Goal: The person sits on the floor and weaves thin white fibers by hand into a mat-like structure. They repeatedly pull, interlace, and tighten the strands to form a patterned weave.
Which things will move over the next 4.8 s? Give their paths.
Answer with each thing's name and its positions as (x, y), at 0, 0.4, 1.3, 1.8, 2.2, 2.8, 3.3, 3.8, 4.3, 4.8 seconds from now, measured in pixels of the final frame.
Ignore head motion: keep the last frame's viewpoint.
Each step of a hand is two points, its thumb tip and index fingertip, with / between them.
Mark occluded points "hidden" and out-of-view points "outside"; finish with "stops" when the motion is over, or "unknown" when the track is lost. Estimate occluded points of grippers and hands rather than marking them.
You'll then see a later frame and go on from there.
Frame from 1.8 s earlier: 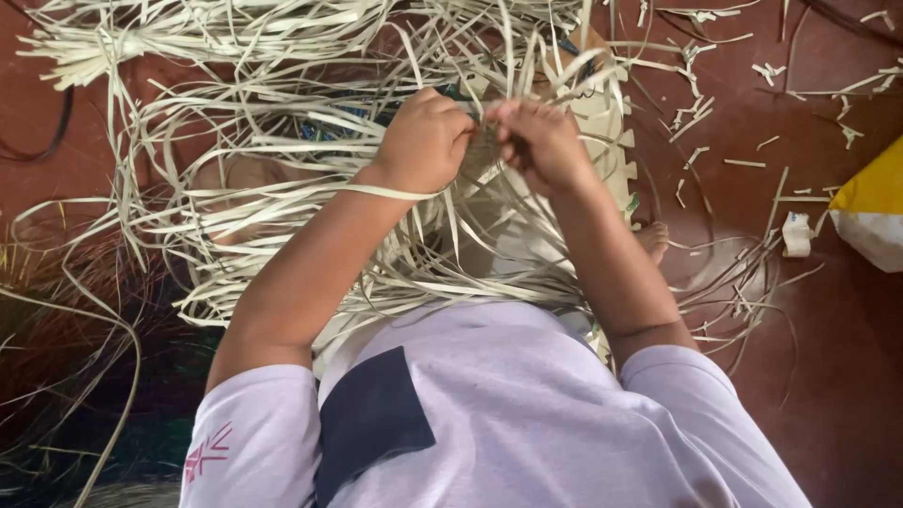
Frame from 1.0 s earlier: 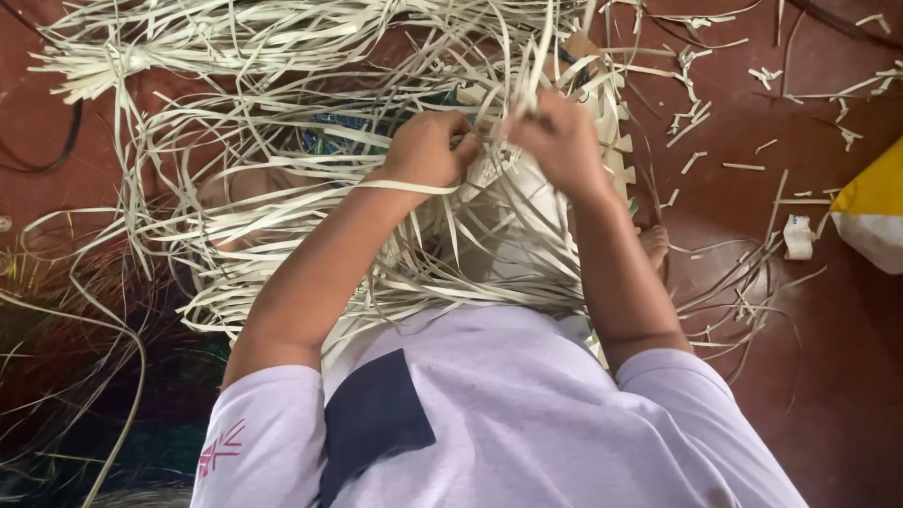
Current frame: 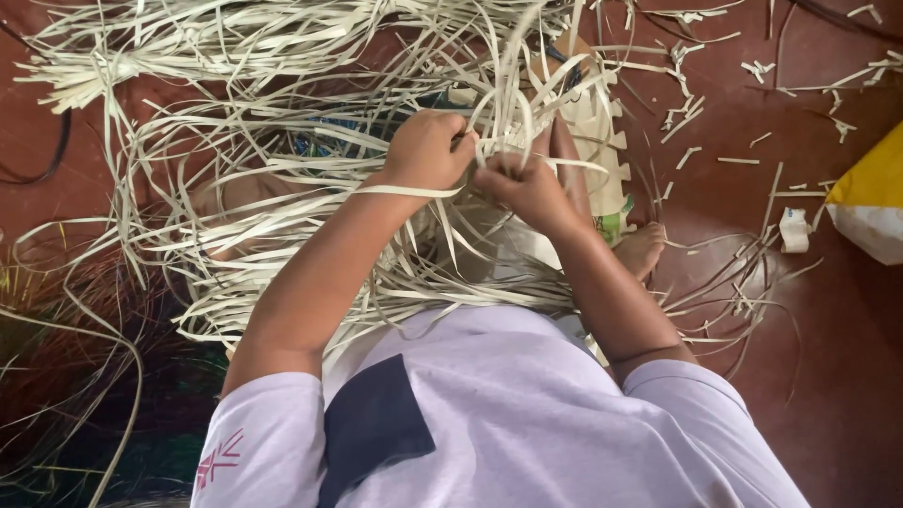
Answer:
woven white fiber mat: (412, 229) (410, 231) (417, 215) (419, 214) (416, 226) (419, 213) (424, 210) (423, 220) (423, 213) (425, 210)
left hand: (474, 136)/(457, 144) (473, 145)/(465, 163) (489, 148)/(479, 150) (481, 135)/(466, 150) (484, 148)/(469, 152) (487, 134)/(462, 146) (499, 142)/(479, 147) (496, 136)/(477, 146) (496, 137)/(474, 148) (500, 150)/(476, 152)
right hand: (470, 183)/(474, 186) (546, 63)/(531, 66) (475, 177)/(474, 178) (482, 177)/(482, 183) (519, 111)/(513, 117) (507, 127)/(512, 124) (536, 140)/(537, 146) (515, 122)/(516, 129) (507, 142)/(515, 131) (501, 178)/(503, 171)

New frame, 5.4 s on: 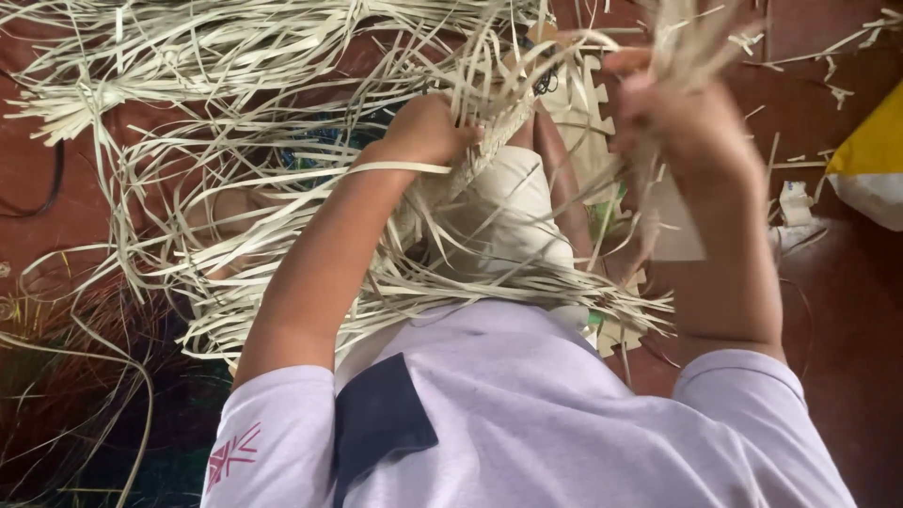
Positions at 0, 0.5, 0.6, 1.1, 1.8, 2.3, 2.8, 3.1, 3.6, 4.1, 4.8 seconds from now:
woven white fiber mat: (409, 212) (382, 213) (381, 216) (382, 224) (373, 217) (374, 233) (358, 240) (357, 234) (367, 218) (358, 221) (361, 225)
single white fiber strip: hidden hidden hidden hidden hidden (350, 287) (486, 379) (533, 383) (507, 337) stops
left hand: (484, 133)/(473, 140) (334, 172)/(312, 76) (285, 208)/(257, 81) (278, 347)/(313, 314) (448, 254)/(464, 229) (276, 343)/(284, 330) (210, 342)/(208, 326) (449, 235)/(471, 209) (499, 202)/(498, 169) (497, 205)/(499, 174) (498, 200)/(505, 175)
right hand: (620, 117)/(625, 51) (543, 143)/(542, 125) (503, 174)/(500, 144) (444, 226)/(430, 205) (461, 235)/(456, 228) (578, 128)/(546, 151) (509, 202)/(502, 188) (497, 236)/(478, 222) (487, 130)/(481, 109) (462, 6)/(482, 38) (480, 128)/(493, 139)

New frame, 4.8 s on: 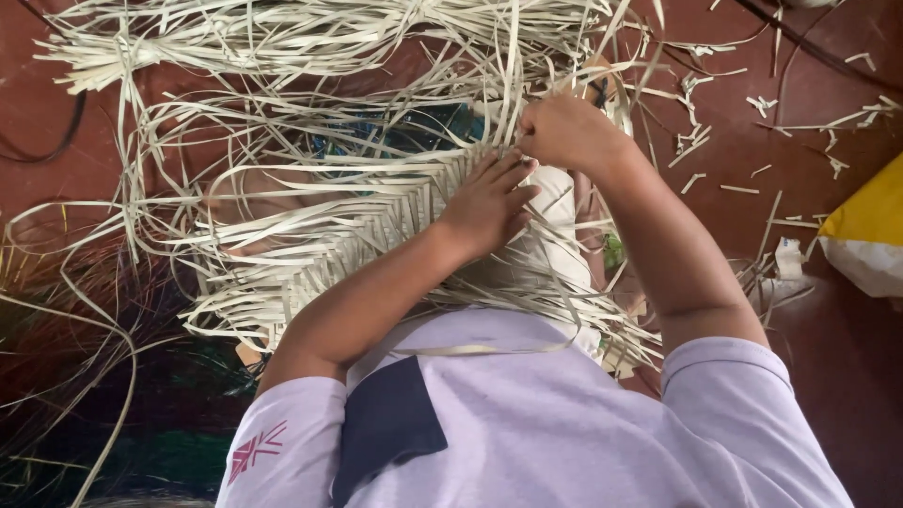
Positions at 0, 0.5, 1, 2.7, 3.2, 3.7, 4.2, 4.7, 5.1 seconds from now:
woven white fiber mat: (395, 219) (397, 220) (401, 220) (427, 223) (435, 219) (429, 220) (422, 212) (428, 211) (427, 218)
left hand: (529, 214)/(538, 191) (530, 205)/(535, 190) (532, 190)/(543, 175) (485, 139)/(471, 143) (486, 143)/(480, 147) (478, 145)/(473, 145) (480, 136)/(477, 150) (492, 145)/(492, 149) (491, 146)/(493, 152)
right hand: (525, 143)/(536, 155) (494, 181)/(482, 187) (502, 192)/(496, 185) (590, 102)/(611, 91) (557, 162)/(558, 150) (496, 118)/(503, 113) (487, 182)/(498, 179) (534, 161)/(545, 147) (490, 171)/(496, 178)

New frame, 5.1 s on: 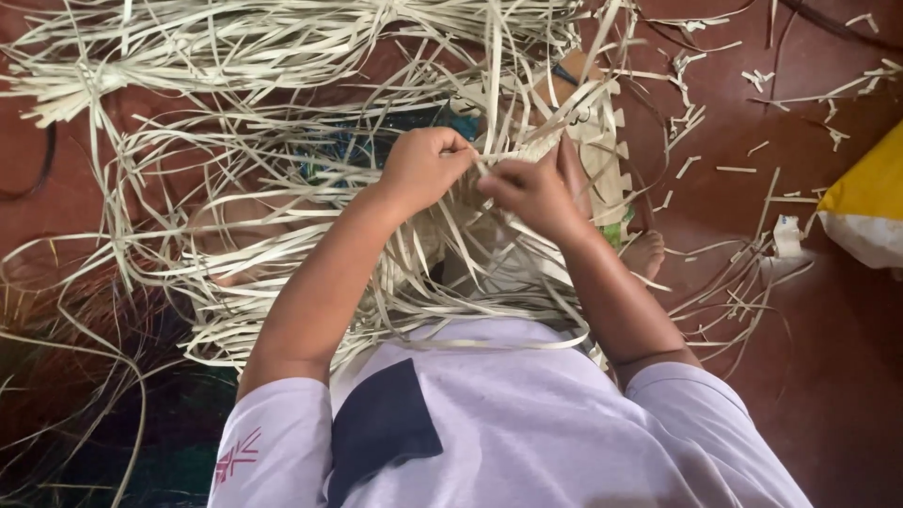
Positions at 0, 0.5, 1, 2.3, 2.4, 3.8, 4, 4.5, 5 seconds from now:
woven white fiber mat: (412, 240) (413, 253) (420, 250) (420, 247) (419, 247) (427, 240) (430, 243) (433, 232) (434, 231)
left hand: (472, 162)/(474, 166) (472, 161)/(469, 170) (488, 158)/(481, 180) (489, 155)/(483, 168) (484, 165)/(482, 169) (496, 153)/(479, 165) (498, 161)/(488, 164) (500, 157)/(487, 168) (508, 160)/(497, 173)
right hand: (473, 187)/(480, 192) (556, 98)/(540, 93) (492, 140)/(498, 149) (503, 128)/(520, 121) (500, 115)/(522, 107) (506, 178)/(514, 174) (531, 141)/(527, 144) (522, 154)/(518, 150) (513, 181)/(517, 179)

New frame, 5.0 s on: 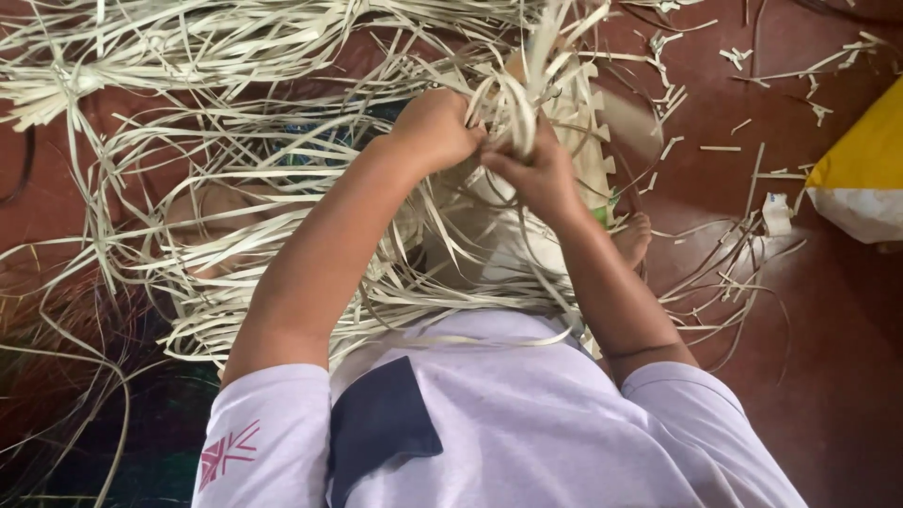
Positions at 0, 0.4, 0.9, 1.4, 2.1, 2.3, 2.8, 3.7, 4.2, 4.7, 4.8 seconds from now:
woven white fiber mat: (409, 212) (415, 210) (411, 213) (413, 220) (411, 213) (408, 214) (410, 211) (389, 208) (389, 219) (364, 218) (365, 219)
left hand: (480, 135)/(470, 149) (476, 132)/(455, 130) (482, 132)/(461, 146) (484, 132)/(475, 143) (474, 135)/(451, 138) (475, 127)/(460, 141) (482, 132)/(467, 141) outside/(445, 15) (436, 100)/(443, 85) (504, 207)/(497, 195) (504, 206)/(498, 196)
right hand: (486, 156)/(491, 155) (487, 173)/(529, 138) (513, 158)/(516, 158) (521, 128)/(522, 132) (501, 127)/(496, 123) (495, 124)/(491, 120) (512, 142)/(518, 150) (626, 228)/(593, 215) (616, 151)/(629, 146) (489, 115)/(488, 114) (488, 113)/(490, 116)

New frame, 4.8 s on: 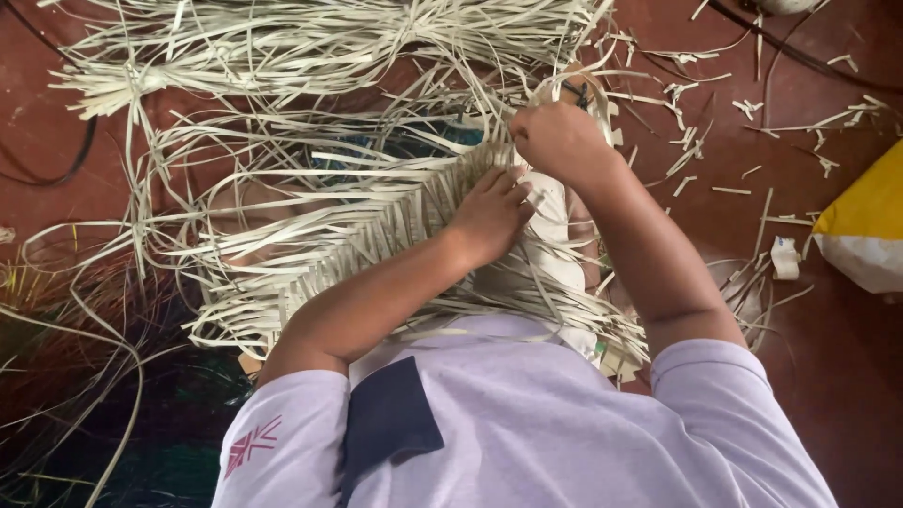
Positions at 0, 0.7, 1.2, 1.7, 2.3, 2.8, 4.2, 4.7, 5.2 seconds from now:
woven white fiber mat: (398, 223) (396, 218) (403, 218) (414, 225) (427, 227) (426, 223) (425, 221) (432, 223) (431, 226)
left hand: (529, 222)/(524, 212) (526, 199)/(527, 188) (526, 196)/(535, 184) (512, 163)/(515, 143) (483, 141)/(472, 146) (474, 139)/(469, 155) (479, 136)/(484, 153) (491, 152)/(494, 156) (488, 149)/(489, 149)
right hand: (522, 136)/(523, 139) (491, 157)/(491, 153) (381, 326)/(362, 314) (525, 171)/(522, 169) (543, 136)/(541, 133) (528, 136)/(538, 132) (484, 177)/(493, 172) (536, 146)/(538, 146) (512, 134)/(509, 144)

